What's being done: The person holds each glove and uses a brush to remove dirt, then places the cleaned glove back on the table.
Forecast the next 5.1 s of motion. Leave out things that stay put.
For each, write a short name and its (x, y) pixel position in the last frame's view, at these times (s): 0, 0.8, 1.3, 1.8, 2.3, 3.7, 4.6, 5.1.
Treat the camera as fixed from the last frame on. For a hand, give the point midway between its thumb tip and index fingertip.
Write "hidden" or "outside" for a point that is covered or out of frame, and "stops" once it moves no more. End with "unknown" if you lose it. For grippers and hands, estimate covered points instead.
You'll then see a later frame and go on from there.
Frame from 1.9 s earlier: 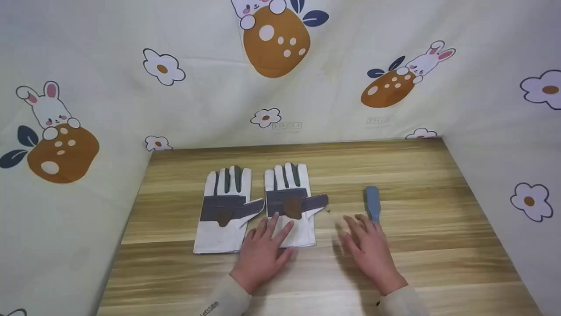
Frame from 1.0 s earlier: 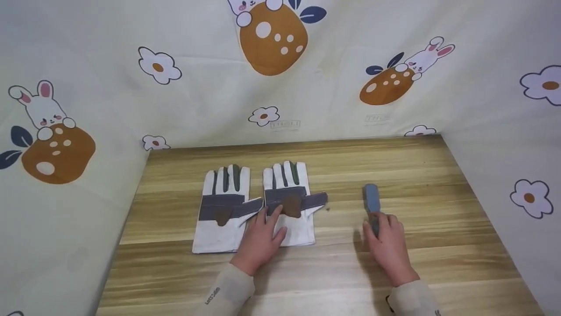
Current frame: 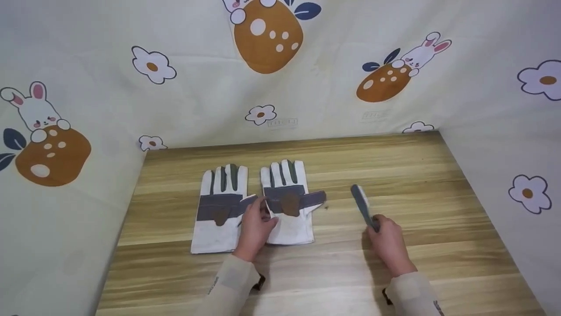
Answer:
white and gray work glove: (288, 203) (289, 204) (290, 204) (294, 206) (295, 208) (300, 221) stops
blue cleaning brush: (364, 208) (363, 208) (362, 211) (357, 211) (353, 215) (338, 220) (313, 234) (319, 236)
left hand: (268, 210) (270, 214) (272, 208) (275, 209) (276, 212) (284, 220) (290, 223) (287, 224)
right hand: (369, 225) (370, 227) (366, 222) (360, 222) (356, 224) (339, 232) (315, 242) (319, 244)

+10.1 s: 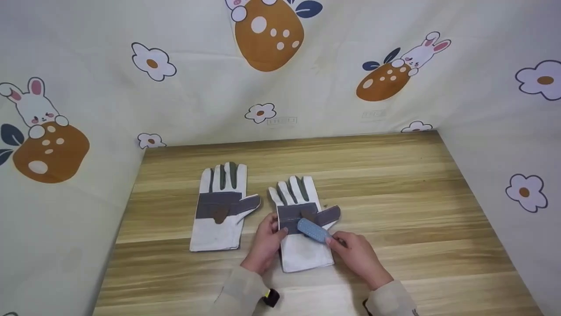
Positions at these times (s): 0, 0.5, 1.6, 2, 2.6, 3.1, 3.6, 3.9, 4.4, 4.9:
blue cleaning brush: (323, 236) (314, 231) (316, 232) (313, 231) (324, 235) (310, 231) (320, 235) (324, 236) (311, 231) (323, 236)
right hand: (323, 244) (315, 238) (316, 239) (312, 238) (326, 244) (312, 239) (321, 244) (325, 244) (312, 239) (322, 244)

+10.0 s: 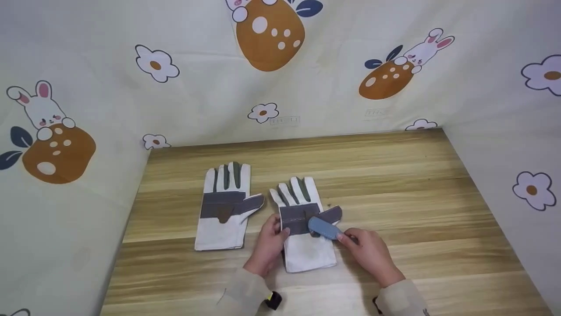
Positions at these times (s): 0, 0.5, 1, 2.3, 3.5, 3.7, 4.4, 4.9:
blue cleaning brush: (335, 233) (332, 239) (333, 232) (333, 228) (328, 234) (322, 239) (333, 235) (319, 236)
right hand: (335, 240) (331, 245) (333, 238) (333, 235) (329, 240) (323, 242) (333, 242) (320, 241)

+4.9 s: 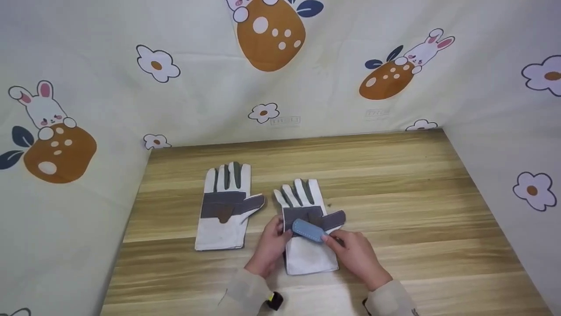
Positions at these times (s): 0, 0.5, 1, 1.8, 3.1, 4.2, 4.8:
blue cleaning brush: (319, 236) (327, 236) (327, 233) (335, 234) (333, 228) (336, 225) (329, 227)
right hand: (320, 241) (327, 242) (327, 240) (335, 241) (333, 235) (338, 233) (333, 235)

